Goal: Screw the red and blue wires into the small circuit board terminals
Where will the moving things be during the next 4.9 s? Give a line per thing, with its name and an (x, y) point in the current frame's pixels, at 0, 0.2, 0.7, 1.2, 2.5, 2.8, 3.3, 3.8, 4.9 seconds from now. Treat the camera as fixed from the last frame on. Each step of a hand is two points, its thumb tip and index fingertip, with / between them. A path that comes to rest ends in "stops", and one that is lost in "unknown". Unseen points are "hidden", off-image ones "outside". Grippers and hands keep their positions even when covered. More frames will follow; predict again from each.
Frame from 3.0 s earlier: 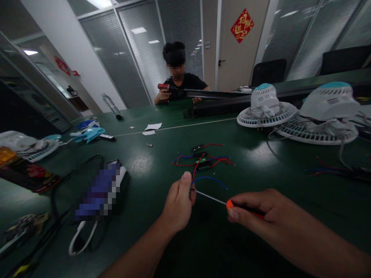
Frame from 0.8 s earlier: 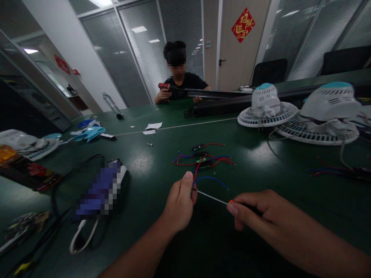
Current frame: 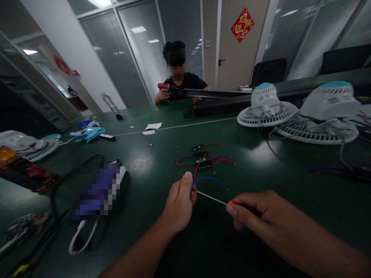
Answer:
right hand: (187, 205)/(196, 229) (186, 205)/(195, 229) (187, 207)/(196, 230) (187, 207)/(195, 229) (186, 208)/(189, 222) (187, 210)/(189, 221) (188, 209)/(189, 217) (186, 209)/(195, 223) (191, 208)/(201, 233)

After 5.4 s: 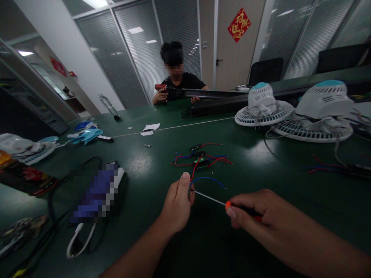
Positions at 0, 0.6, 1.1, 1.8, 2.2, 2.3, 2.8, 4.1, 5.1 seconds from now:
orange and black screwdriver: (228, 205) (234, 208) (228, 205) (222, 203) (230, 204) (235, 207) (236, 207) (226, 206) (231, 207)
right hand: (184, 209)/(198, 230) (187, 209)/(205, 232) (186, 210)/(198, 232) (184, 210)/(196, 229) (187, 208)/(193, 224) (189, 209)/(196, 227) (195, 202)/(200, 228) (191, 203)/(202, 228) (191, 208)/(190, 217)

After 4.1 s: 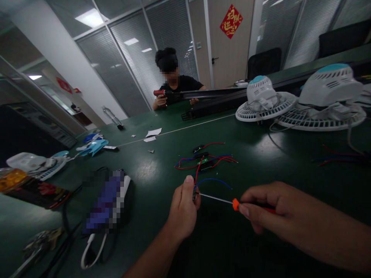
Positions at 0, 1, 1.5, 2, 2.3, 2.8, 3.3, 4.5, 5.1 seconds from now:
right hand: (199, 204)/(213, 229) (199, 209)/(200, 219) (199, 209)/(198, 216) (202, 202)/(207, 231) (199, 204)/(210, 233) (196, 204)/(206, 227) (196, 205)/(206, 224) (197, 209)/(200, 219) (195, 211)/(200, 220)

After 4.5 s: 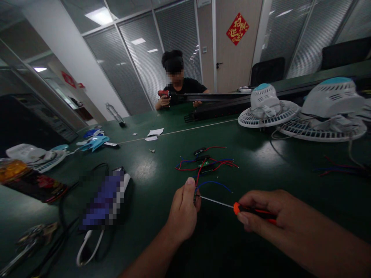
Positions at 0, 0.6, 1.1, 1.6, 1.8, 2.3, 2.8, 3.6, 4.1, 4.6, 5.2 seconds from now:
small circuit board with red and blue wires: (196, 195) (197, 197) (197, 196) (197, 196) (197, 196) (197, 196) (196, 196) (197, 196) (198, 197) (197, 196) (211, 187)
right hand: (197, 214)/(200, 224) (196, 216)/(200, 225) (202, 210)/(205, 234) (198, 211)/(201, 224) (195, 212)/(202, 230) (196, 214)/(199, 228) (197, 214)/(197, 220) (197, 214)/(196, 214) (197, 213)/(196, 209) (196, 214)/(207, 234) (193, 210)/(200, 224)

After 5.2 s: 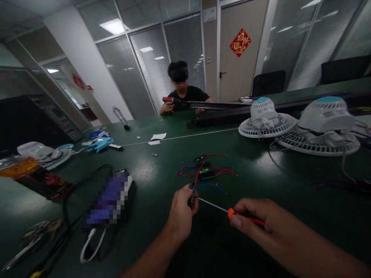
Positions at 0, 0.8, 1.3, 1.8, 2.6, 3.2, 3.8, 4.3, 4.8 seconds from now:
orange and black screwdriver: (231, 213) (247, 203) (271, 179) (274, 177) (311, 182) (338, 185) outside (276, 158) (236, 173)
small circuit board with red and blue wires: (205, 194) (218, 186) (231, 178) (226, 185) (233, 186) (236, 185) stops
small circuit board with red and blue wires: hidden outside outside outside outside outside outside (266, 173) (223, 186)
right hand: (190, 216)/(197, 231) (194, 203)/(196, 215) (210, 179)/(210, 184) (210, 177)/(207, 174) unknown

